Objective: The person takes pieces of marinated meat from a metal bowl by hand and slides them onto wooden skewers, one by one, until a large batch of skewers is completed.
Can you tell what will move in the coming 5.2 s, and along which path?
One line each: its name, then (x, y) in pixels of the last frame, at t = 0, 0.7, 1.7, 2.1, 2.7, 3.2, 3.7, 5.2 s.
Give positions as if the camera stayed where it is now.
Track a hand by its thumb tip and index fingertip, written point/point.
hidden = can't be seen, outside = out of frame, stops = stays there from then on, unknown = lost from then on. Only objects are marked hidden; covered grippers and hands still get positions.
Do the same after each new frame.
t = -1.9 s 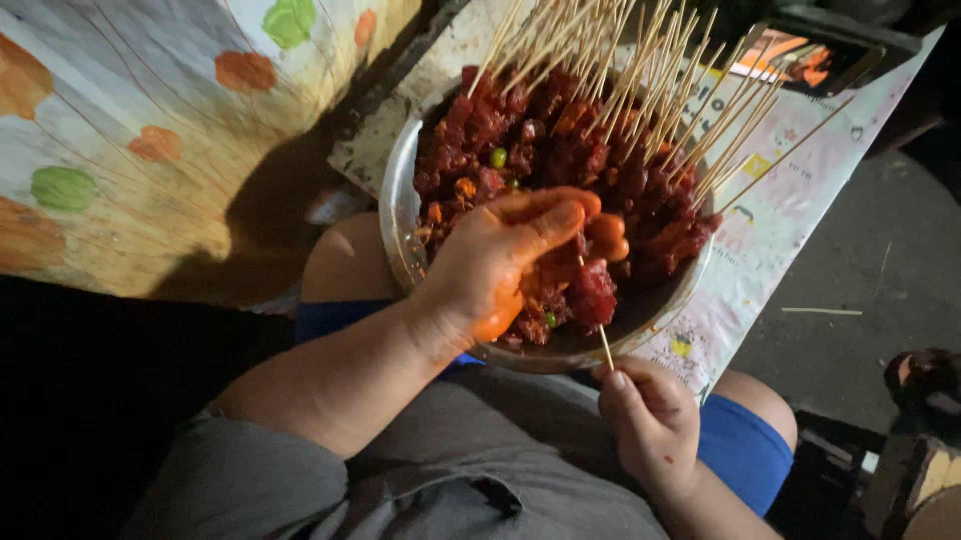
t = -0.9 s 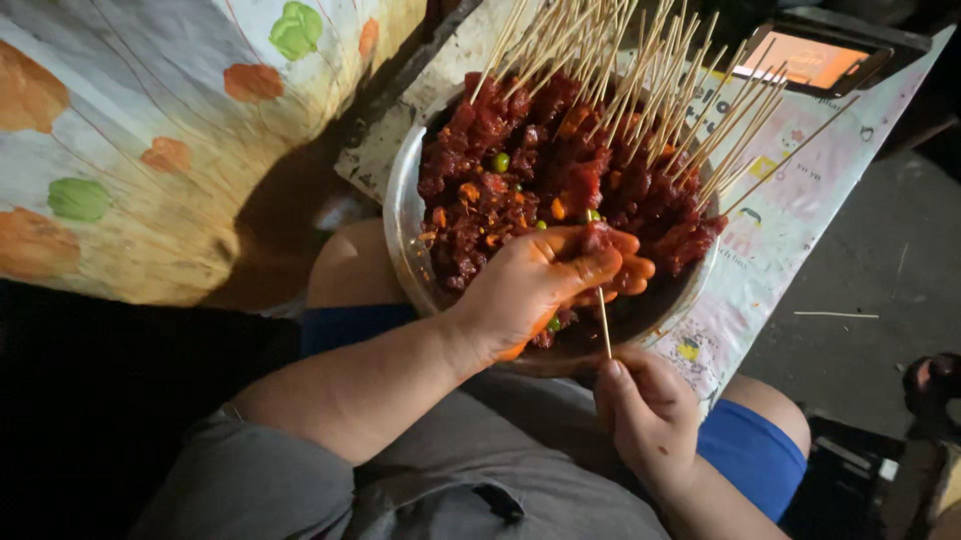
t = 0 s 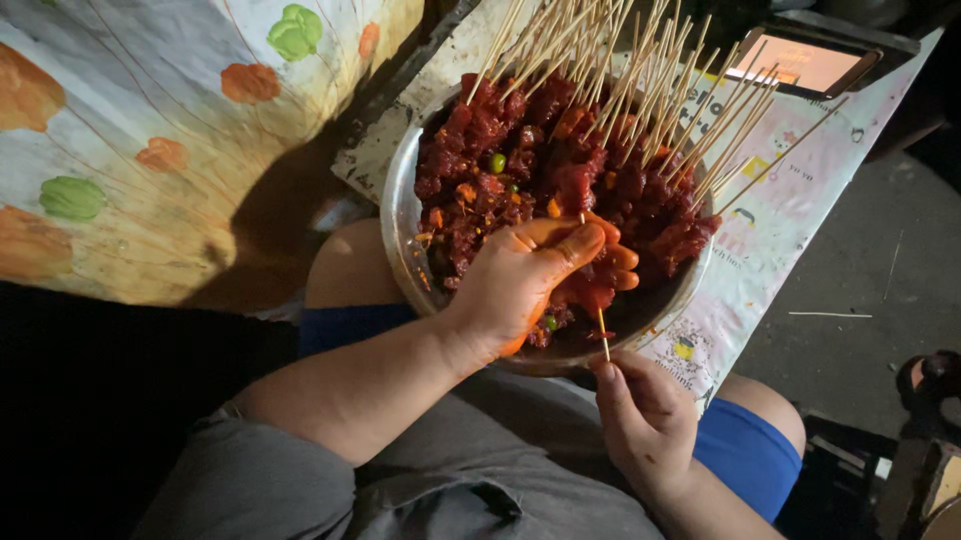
wooden skewer with meat: (596, 297) (581, 305) (602, 279) (627, 275) stops
marinated meat piece: (589, 270) (578, 291) (598, 251) (626, 247) stops
left hand: (588, 229)/(616, 238) (554, 182)/(585, 192) (565, 204)/(567, 169) (518, 189)/(512, 172) (508, 239)/(499, 232) (505, 228)/(500, 216) (505, 251)/(507, 236) (548, 228)/(562, 215)
right hand: (607, 370)/(601, 360) (600, 379)/(594, 371) (619, 375)/(606, 364) (633, 374)/(619, 363) (638, 378)/(624, 367) stops

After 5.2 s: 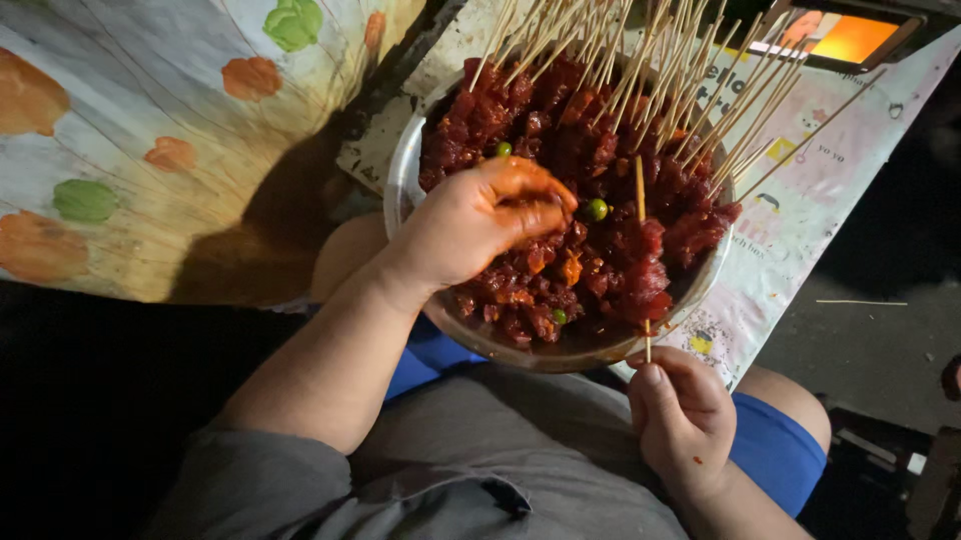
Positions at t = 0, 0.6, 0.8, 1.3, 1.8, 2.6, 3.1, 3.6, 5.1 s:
wooden skewer with meat: (644, 270) (578, 290) (579, 289) (585, 294) (592, 289) (593, 291) (599, 282) (606, 278) (687, 238)
marinated meat piece: (643, 241) (571, 267) (571, 266) (577, 273) (587, 270) (588, 278) (601, 277) (608, 279) (687, 236)
marinated meat piece: (550, 213) (520, 180) (525, 183) (535, 197) (543, 224) (557, 235) (580, 230) (590, 216) (680, 177)
left hand: (556, 216)/(571, 202) (516, 157)/(525, 140) (517, 158)/(531, 144) (547, 192)/(568, 179) (534, 177)/(557, 174) (561, 205)/(576, 199) (578, 235)/(601, 191) (593, 247)/(606, 208) (554, 198)/(551, 153)
right hand: (650, 371)/(639, 362) (614, 382)/(604, 370) (614, 382)/(605, 368) (615, 379)/(607, 367) (625, 375)/(618, 365) (620, 378)/(613, 370) (627, 382)/(616, 373) (628, 376)/(617, 369) (702, 358)/(705, 327)

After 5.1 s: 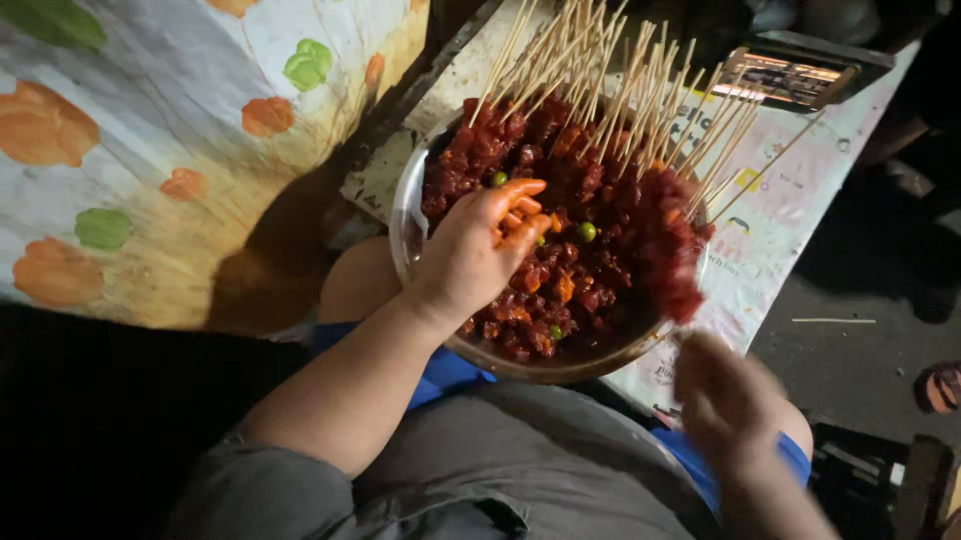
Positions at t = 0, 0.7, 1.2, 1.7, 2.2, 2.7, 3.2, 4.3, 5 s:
wooden skewer: hidden hidden hidden hidden hidden hidden (714, 261) (704, 274) (689, 269)
left hand: (545, 223)/(540, 180) (549, 228)/(552, 208) (543, 219)/(549, 201) (526, 210)/(534, 184) (473, 157)/(451, 110) (549, 326)/(569, 226) (497, 255)/(488, 228) (546, 282)/(542, 229) (484, 285)/(504, 196)
right hand: (691, 372)/(693, 342) (779, 183)/(790, 183) (722, 219)/(731, 234) (689, 236)/(691, 247) (774, 244)/(761, 235) (743, 326)/(735, 293) (710, 341)/(689, 316) (702, 348)/(681, 328) (692, 354)/(672, 333)

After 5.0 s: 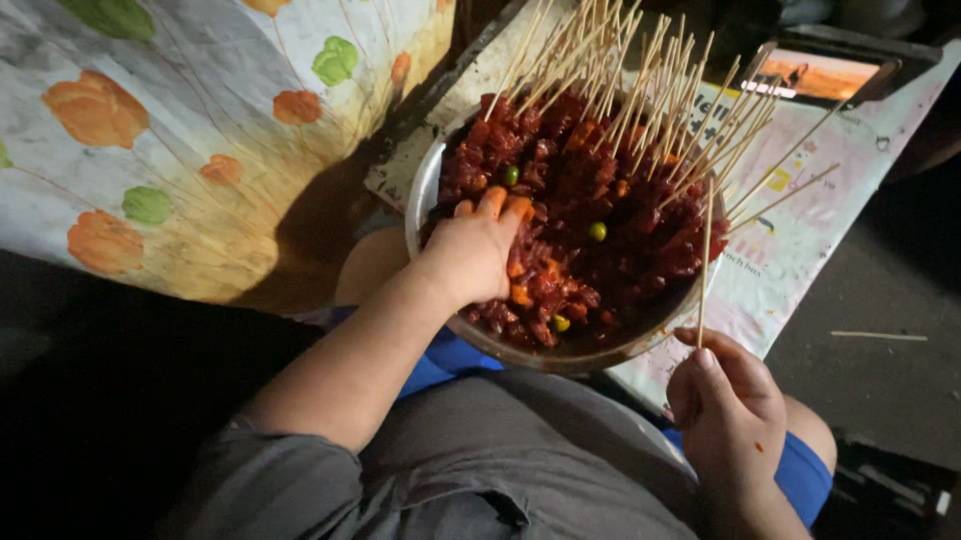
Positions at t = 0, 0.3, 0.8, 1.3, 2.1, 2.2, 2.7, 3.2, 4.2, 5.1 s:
wooden skewer: (704, 273) (704, 275) (704, 281) (691, 268) (689, 279) (697, 284) (644, 281) (618, 289) (590, 299) (580, 307)
marinated meat chunk: hidden hidden hidden hidden hidden hidden hidden (542, 219) (528, 205) (537, 221)
left hand: (499, 283)/(522, 197) (499, 303)/(537, 257) (505, 259)/(509, 253) (492, 287)/(513, 225) (524, 262)/(522, 201) (533, 271)/(530, 206) (501, 233)/(517, 226) (529, 204)/(543, 196) (531, 204)/(548, 188) (543, 222)/(557, 221)
right hand: (705, 357)/(686, 337) (705, 359)/(682, 338) (704, 362)/(683, 341) (693, 359)/(674, 339) (689, 368)/(675, 344) (696, 369)/(685, 351) (659, 367)/(640, 360) (638, 372)/(623, 360) (616, 379)/(605, 365) (611, 384)/(602, 376)

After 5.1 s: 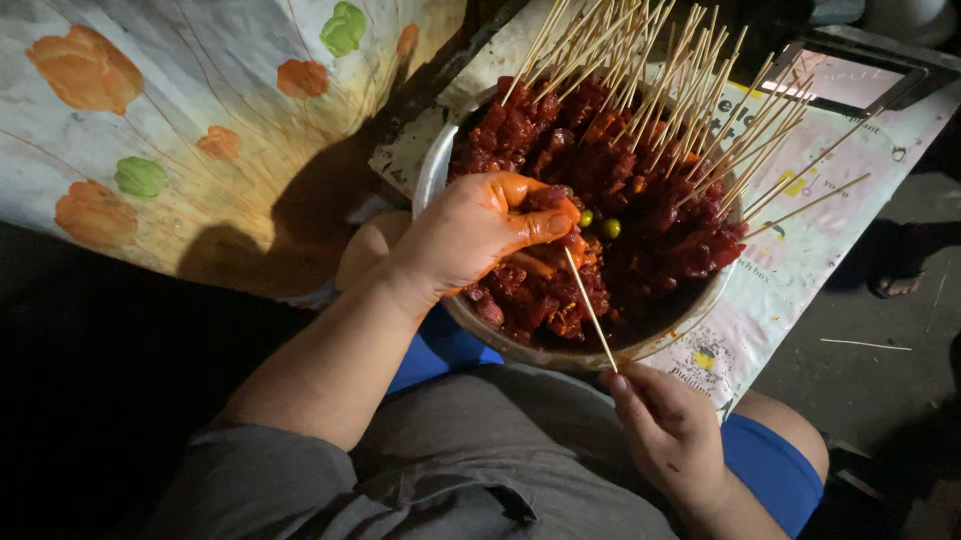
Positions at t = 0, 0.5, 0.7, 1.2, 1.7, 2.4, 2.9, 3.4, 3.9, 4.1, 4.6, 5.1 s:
wooden skewer: (589, 305) (591, 305) (592, 305) (593, 306) (593, 306) (593, 307) (593, 306) (599, 306) (609, 308) (615, 299) (632, 285) (631, 288)
marinated meat chunk: (554, 214) (561, 235) (566, 238) (568, 245) (562, 248) (563, 254) (576, 261) (587, 268) (614, 312) (616, 311) (629, 299) (628, 301)
left hand: (562, 216)/(575, 216) (563, 205)/(580, 196) (564, 212)/(574, 209) (573, 226)/(585, 224) (554, 200)/(569, 197) (562, 207)/(586, 217) (564, 224)/(576, 233) (575, 224)/(582, 242) (618, 283)/(621, 296) (601, 267)/(614, 259) (521, 190)/(520, 163) (526, 253)/(510, 241)
right hand: (617, 384)/(607, 375) (621, 385)/(611, 374) (624, 385)/(613, 372) (617, 384)/(611, 370) (619, 384)/(609, 374) (620, 383)/(611, 370) (619, 384)/(611, 374) (619, 386)/(605, 384) (624, 384)/(613, 377) (631, 374)/(618, 371) (644, 370)/(628, 361) (643, 375)/(628, 365)

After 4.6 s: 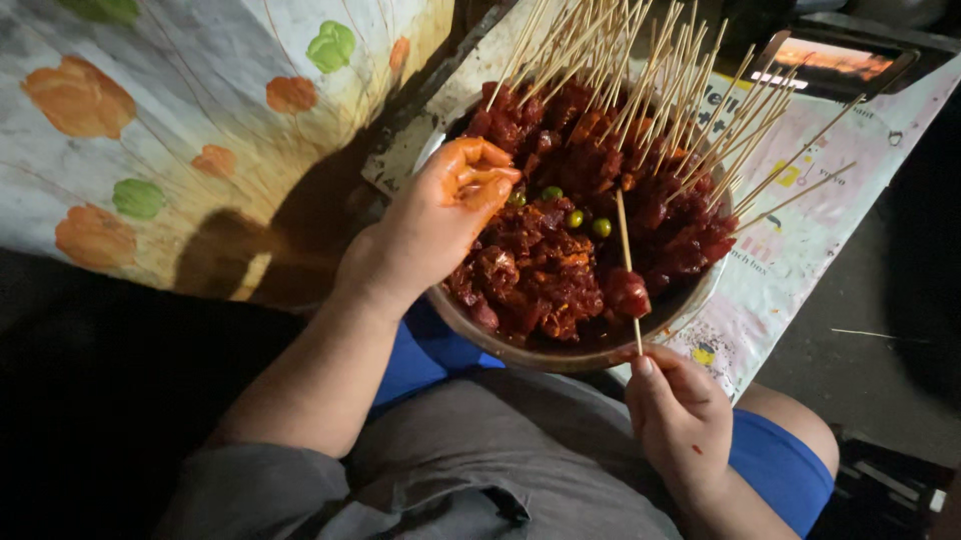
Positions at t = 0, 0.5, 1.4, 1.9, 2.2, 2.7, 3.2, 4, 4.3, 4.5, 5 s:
wooden skewer: (631, 280) (630, 283) (613, 289) (576, 303) (578, 301) (590, 298) (586, 300) (585, 298) (590, 299) (590, 301) (606, 293)
marinated meat chunk: (628, 294) (627, 296) (612, 301) (582, 314) (584, 314) (595, 312) (592, 316) (591, 317) (598, 320) (597, 324) (612, 309)
marinated meat strip: hidden hidden (504, 205) (510, 193) (530, 200) (556, 212) (549, 231) (547, 243) (556, 245) (566, 253) (598, 270)
left hand: (511, 190)/(510, 162) (523, 251)/(506, 240) (519, 213)/(521, 191) (515, 186)/(531, 179) (535, 203)/(548, 195) (537, 204)/(565, 210) (536, 206)/(557, 203) (534, 205)/(550, 205) (556, 232)/(576, 228) (568, 243)/(582, 247) (587, 276)/(605, 239)
right hand: (645, 366)/(629, 356) (643, 371)/(628, 361) (635, 376)/(620, 362) (609, 384)/(600, 370) (608, 382)/(597, 368) (615, 380)/(608, 366) (613, 379)/(607, 365) (613, 381)/(606, 365) (618, 385)/(609, 371) (617, 388)/(606, 377) (630, 377)/(617, 368)

